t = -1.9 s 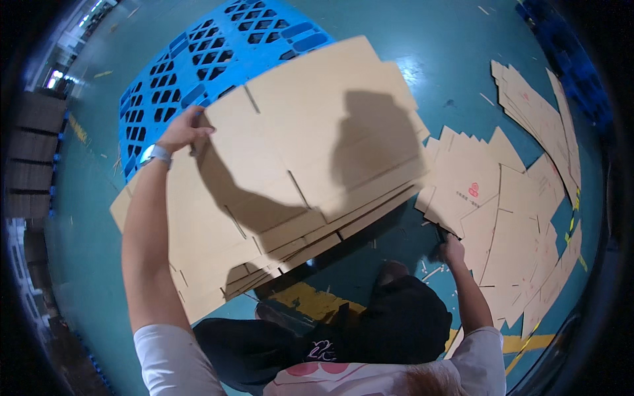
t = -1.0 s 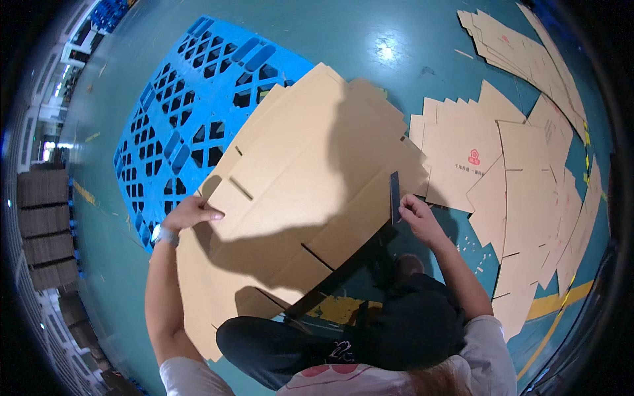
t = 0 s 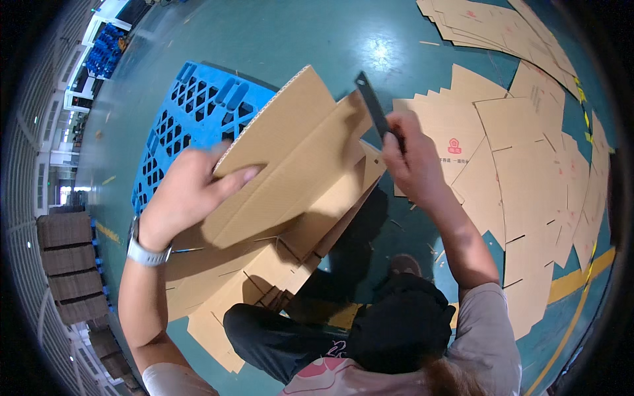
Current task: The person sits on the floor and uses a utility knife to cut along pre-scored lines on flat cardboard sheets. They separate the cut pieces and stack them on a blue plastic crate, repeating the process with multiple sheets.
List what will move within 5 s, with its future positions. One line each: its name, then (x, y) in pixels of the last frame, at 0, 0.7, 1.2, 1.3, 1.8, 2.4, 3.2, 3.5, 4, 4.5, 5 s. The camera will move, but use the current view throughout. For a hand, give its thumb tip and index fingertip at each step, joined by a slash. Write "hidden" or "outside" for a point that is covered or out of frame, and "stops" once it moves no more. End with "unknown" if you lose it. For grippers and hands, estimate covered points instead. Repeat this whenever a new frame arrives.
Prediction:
slotted brown cardboard sheet: (260, 198) (266, 207) (271, 203) (269, 203) (285, 196) (290, 194) (291, 196) (288, 198) (282, 198) stops
flat steel cutting blade: (374, 109) (348, 103) (364, 120) (380, 129) (368, 94) (366, 95) (370, 107) (360, 104) (353, 97) (348, 108) (345, 109)
left hand: (254, 175)/(242, 164) (306, 128)/(291, 121) (312, 128)/(289, 127) (307, 131)/(289, 130) (297, 134)/(287, 128) (300, 132)/(288, 129) (306, 132)/(292, 129) (298, 129)/(288, 126) (294, 123)/(285, 123) (294, 120)/(284, 120) (287, 120)/(278, 121)
right hand: (388, 140)/(388, 129) (368, 133)/(345, 96) (397, 158)/(373, 123) (401, 158)/(387, 120) (376, 111)/(369, 93) (366, 115)/(368, 90) (367, 134)/(371, 105) (365, 125)/(366, 95) (354, 117)/(357, 90) (352, 130)/(355, 97) (351, 126)/(352, 96)

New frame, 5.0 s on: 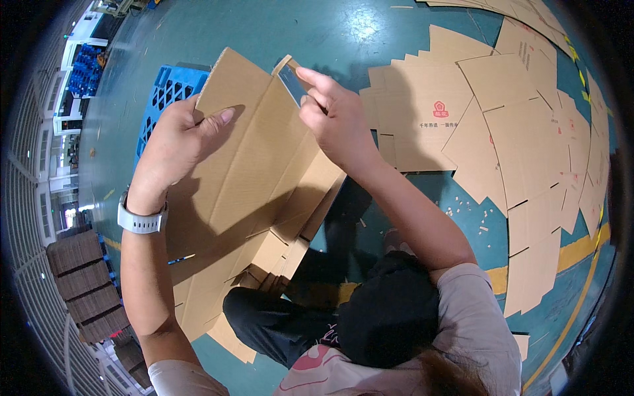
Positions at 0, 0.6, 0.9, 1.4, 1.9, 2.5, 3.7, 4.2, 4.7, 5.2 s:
slotted brown cardboard sheet: (241, 188) (242, 187) (243, 187) (238, 193) (240, 194) (231, 199) (241, 196) stops
flat steel cutting blade: (294, 87) (292, 82) (292, 92) (322, 35) (341, 19) (360, 4) (303, 64) (305, 64) (306, 60) (305, 66)
left hand: (232, 112)/(228, 114) (233, 109)/(231, 111) (233, 107)/(231, 109) (235, 114)/(232, 117) (235, 118)/(228, 121) (222, 121)/(212, 133) (206, 174)/(205, 162) (210, 172)/(209, 161) stops
right hand: (303, 103)/(302, 72) (298, 101)/(299, 69) (296, 112)/(297, 80) (332, 77)/(317, 52) (286, 72)/(284, 69) (357, 38)/(370, 36) (311, 62)/(308, 48) (310, 70)/(308, 53) (314, 66)/(311, 48) (312, 76)/(310, 58)

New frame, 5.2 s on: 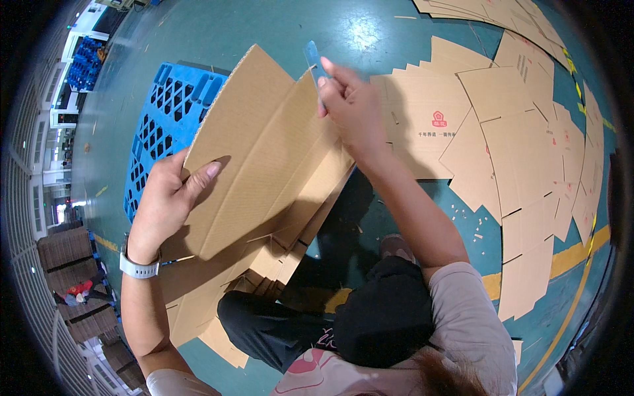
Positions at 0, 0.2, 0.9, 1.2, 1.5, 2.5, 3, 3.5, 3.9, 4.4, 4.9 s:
slotted brown cardboard sheet: (248, 196) (248, 197) (243, 198) (244, 198) (242, 199) (203, 275) (191, 252) (196, 238) (201, 242) stops
flat steel cutting blade: (317, 69) (319, 72) (307, 96) (308, 98) (308, 106) (300, 57) (282, 138) (207, 188) (206, 181) (219, 193) (205, 185)
left hand: (218, 167)/(216, 158) (218, 165)/(216, 157) (214, 161)/(213, 152) (214, 160)/(213, 149) (211, 161)/(210, 150) (231, 172)/(223, 171) (166, 211)/(161, 222) (174, 172)/(171, 175) (186, 173)/(179, 177) stops
right hand: (324, 79)/(321, 62) (323, 83)/(321, 64) (310, 108)/(308, 81) (312, 114)/(308, 87) (315, 113)/(308, 88) (320, 75)/(313, 70) (306, 157)/(293, 121) (233, 201)/(205, 187) (239, 200)/(211, 186) (257, 213)/(226, 200) (240, 200)/(209, 192)

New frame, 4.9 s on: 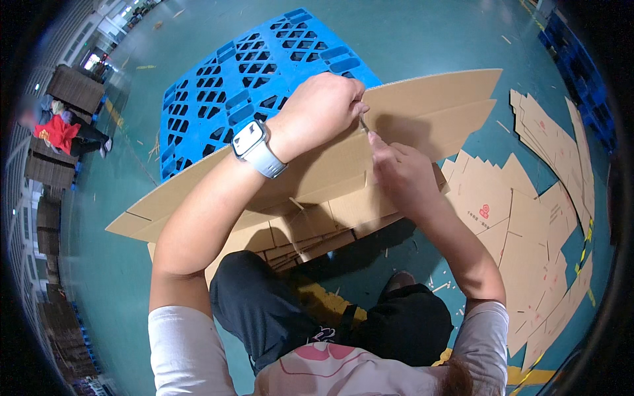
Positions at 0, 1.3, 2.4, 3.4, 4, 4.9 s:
slotted brown cardboard sheet: (312, 170) (263, 172) (296, 150) (295, 152) (293, 145) (264, 151)
flat steel cutting blade: (367, 129) (385, 187) (303, 118) (310, 120) (331, 149) (261, 152)
left hand: (366, 107)/(350, 104) (261, 136)/(244, 139) (313, 95)/(293, 100) (318, 91)/(293, 95) (314, 84)/(294, 88) (277, 96)/(256, 99)
right hand: (380, 162)/(373, 136) (395, 202)/(390, 177) (318, 148)/(307, 124) (324, 147)/(313, 123) (345, 172)/(332, 144) (283, 179)/(266, 157)

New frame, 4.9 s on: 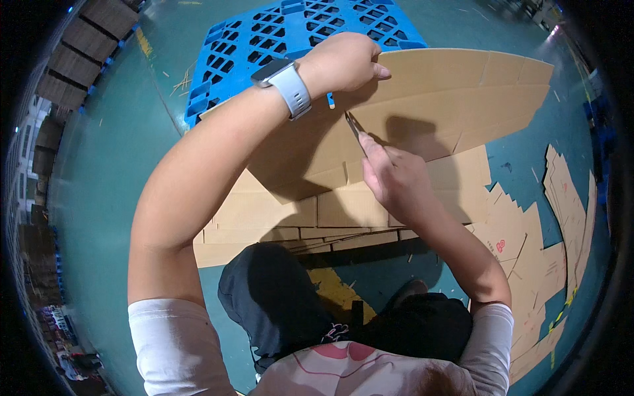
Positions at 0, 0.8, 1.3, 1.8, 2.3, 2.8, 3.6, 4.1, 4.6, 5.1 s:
slotted brown cardboard sheet: (352, 127) (346, 139) (341, 140) (340, 141) (343, 137) (340, 139) (336, 152) (334, 162) (385, 159) (409, 157)
flat steel cutting blade: (356, 129) (334, 122) (340, 136) (337, 117) (364, 168) hidden hidden hidden (396, 209) (396, 209)
left hand: (389, 75)/(361, 67) (389, 83)/(376, 73) (386, 83)/(375, 72) (389, 80)/(373, 76) (389, 77)/(376, 70) (332, 122)/(322, 119) (343, 141)/(341, 127) (358, 146)/(344, 150) (367, 154)/(354, 168) (322, 152)/(316, 146)
right hand: (370, 166)/(364, 137) (346, 153)/(340, 123) (356, 172)/(350, 144) (358, 151)/(346, 121) (377, 201)/(373, 174) (350, 169)/(353, 154) (343, 149)/(341, 164) (342, 152)/(342, 171) (334, 172)/(332, 175) (273, 259)/(278, 252)

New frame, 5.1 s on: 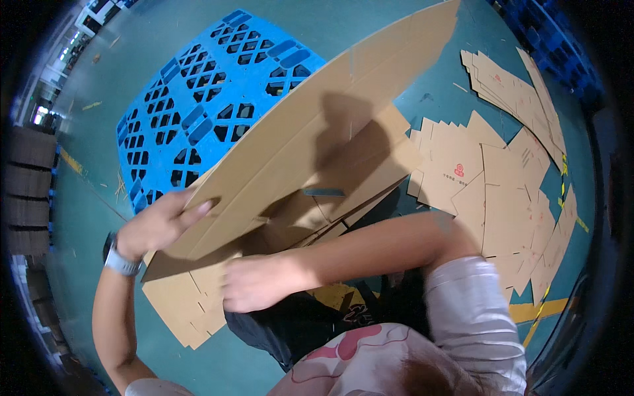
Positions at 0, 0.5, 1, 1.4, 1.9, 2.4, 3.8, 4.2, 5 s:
slotted brown cardboard sheet: (292, 163) (311, 157) (322, 150) (317, 151) (338, 144) (355, 137) (343, 164) (301, 154) (292, 183)
flat steel cutting blade: (323, 192) (323, 192) (323, 192) (323, 192) (323, 192) (323, 192) (323, 192) (328, 209) (318, 211)
left hand: (213, 207)/(217, 200) (312, 105)/(303, 115) (332, 105)/(320, 118) (339, 110)/(338, 110) (319, 124)/(316, 128) (384, 80)/(377, 82) (401, 94)/(390, 96) (266, 106)/(259, 104) (248, 168)/(245, 150)
right hand: (240, 301)/(241, 293) (324, 132)/(331, 126) (322, 136)/(332, 139) (321, 134)/(322, 147) (286, 207)/(291, 200) (380, 107)/(388, 106) (356, 133)/(365, 137) (331, 214)/(336, 203) (336, 212)/(333, 204)

